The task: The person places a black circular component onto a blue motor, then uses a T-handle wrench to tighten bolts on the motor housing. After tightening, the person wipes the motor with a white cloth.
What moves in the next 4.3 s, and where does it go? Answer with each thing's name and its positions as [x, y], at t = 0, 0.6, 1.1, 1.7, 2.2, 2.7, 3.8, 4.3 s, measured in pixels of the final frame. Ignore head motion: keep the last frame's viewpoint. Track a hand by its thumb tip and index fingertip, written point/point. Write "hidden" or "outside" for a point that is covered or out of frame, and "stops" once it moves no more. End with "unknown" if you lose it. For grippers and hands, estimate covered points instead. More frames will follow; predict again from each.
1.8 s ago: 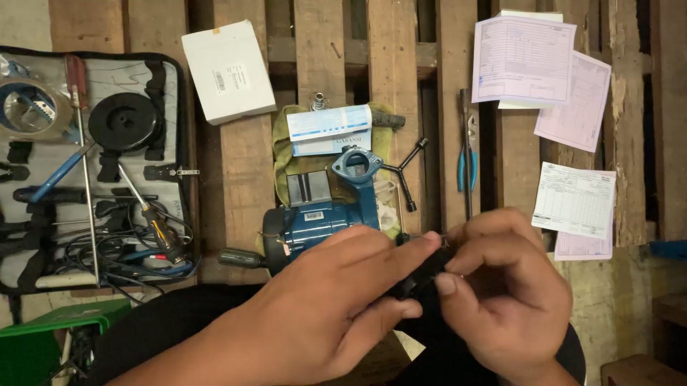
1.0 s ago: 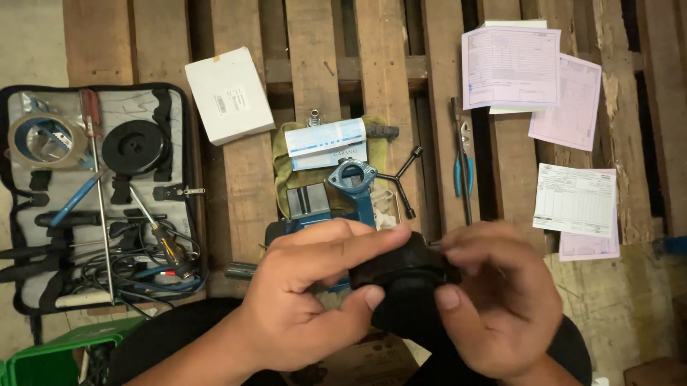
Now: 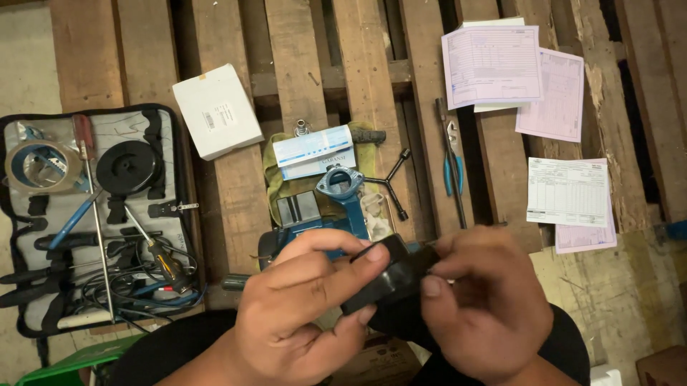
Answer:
black round flange fitting: [389, 276] [383, 264] [371, 199] [345, 174] [341, 178] stops
left hand: [372, 301]/[375, 253] [363, 286]/[376, 234] [344, 215]/[346, 192] [327, 192]/[328, 156] [322, 191]/[321, 172] [316, 193]/[312, 165] [319, 182]/[325, 173] [321, 187]/[322, 176]
right hand: [431, 278]/[439, 269] [427, 267]/[422, 244] [413, 208]/[411, 198] [365, 162]/[357, 165] [358, 172]/[358, 167] [396, 162]/[390, 156] [375, 172]/[373, 160] [362, 177]/[358, 164]

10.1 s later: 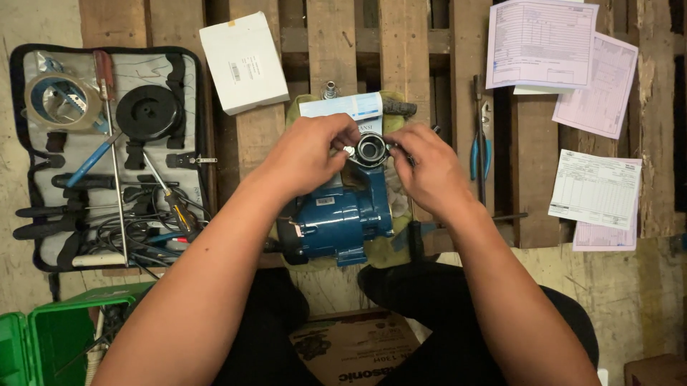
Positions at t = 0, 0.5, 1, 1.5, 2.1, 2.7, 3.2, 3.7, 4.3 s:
left hand: [343, 155]/[353, 141] [345, 154]/[348, 147] [351, 163]/[352, 137] [348, 165]/[357, 124] [346, 159]/[353, 130] [346, 159]/[356, 136] [346, 165]/[359, 129] [351, 164]/[355, 129] [347, 159]/[352, 137]

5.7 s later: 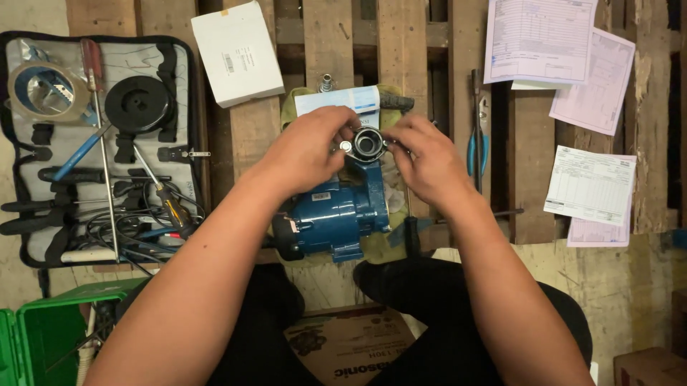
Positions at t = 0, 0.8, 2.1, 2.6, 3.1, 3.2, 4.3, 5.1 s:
black Y-shaped socket wrench: hidden hidden hidden hidden hidden hidden [407, 151] [460, 137]
left hand: [343, 153]/[354, 127] [342, 152]/[355, 129] [342, 153]/[357, 127] [343, 154]/[355, 124] [345, 152]/[350, 126] [341, 151]/[349, 128] [341, 152]/[349, 134] [404, 171]/[414, 121]
right hand: [390, 143]/[385, 135] [389, 141]/[383, 134] [391, 143]/[385, 136] [389, 142]/[385, 133] [390, 139]/[386, 134] [390, 140]/[386, 134] [412, 181]/[419, 172] [527, 135]/[521, 154]

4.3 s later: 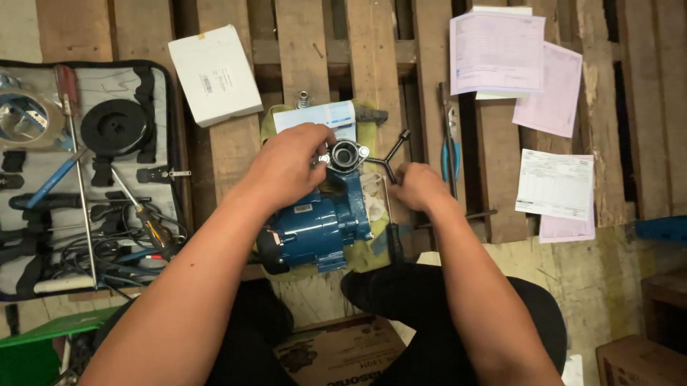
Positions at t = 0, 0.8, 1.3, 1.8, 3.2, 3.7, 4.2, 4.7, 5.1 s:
black Y-shaped socket wrench: [385, 162] [430, 146] [368, 133] [358, 130] [388, 126] [390, 129] [383, 139] [369, 147] [377, 148]
left hand: [321, 165]/[328, 147] [379, 179]/[386, 132] [358, 136]/[362, 118] [348, 131]/[352, 117] [372, 148]/[377, 126] [356, 171]/[363, 143] [352, 173]/[360, 140] [350, 175]/[358, 140] [348, 178]/[360, 141]
right hand: [391, 189]/[398, 181] [488, 141]/[484, 158] [507, 82]/[419, 120] [423, 110]/[429, 74] [414, 130]/[405, 123] [418, 129]/[407, 125] [406, 140]/[399, 131] [382, 162]/[365, 157] [382, 166]/[370, 147]

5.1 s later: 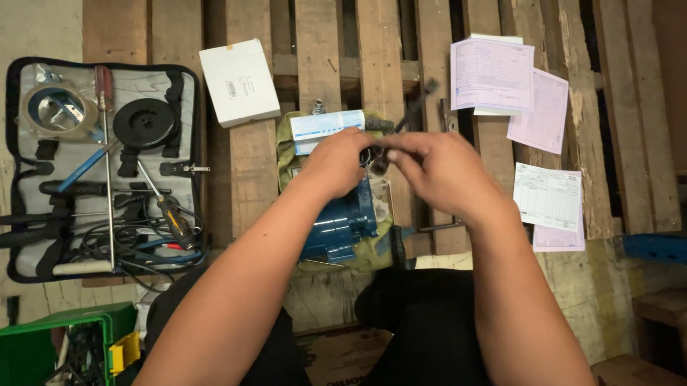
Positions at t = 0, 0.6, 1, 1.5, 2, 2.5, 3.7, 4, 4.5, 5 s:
black Y-shaped socket wrench: [389, 142] [388, 137] [395, 141] [401, 136] [382, 135] [352, 143] [337, 138] [344, 140] [351, 133] [346, 147]
left hand: [358, 175]/[369, 142] [354, 178]/[358, 146] [348, 174]/[353, 140] [332, 169]/[341, 148] [328, 166]/[335, 153] [331, 166]/[335, 155] [338, 155]/[336, 151] [340, 158]/[349, 152] stops
right hand: [393, 157]/[382, 141] [385, 149]/[394, 134] [387, 128]/[405, 124] [391, 117]/[387, 142] [374, 145]/[381, 150] [358, 154]/[363, 154] [333, 162]/[340, 157] [384, 138]/[347, 112] [351, 151]/[345, 140] [349, 194]/[357, 167]

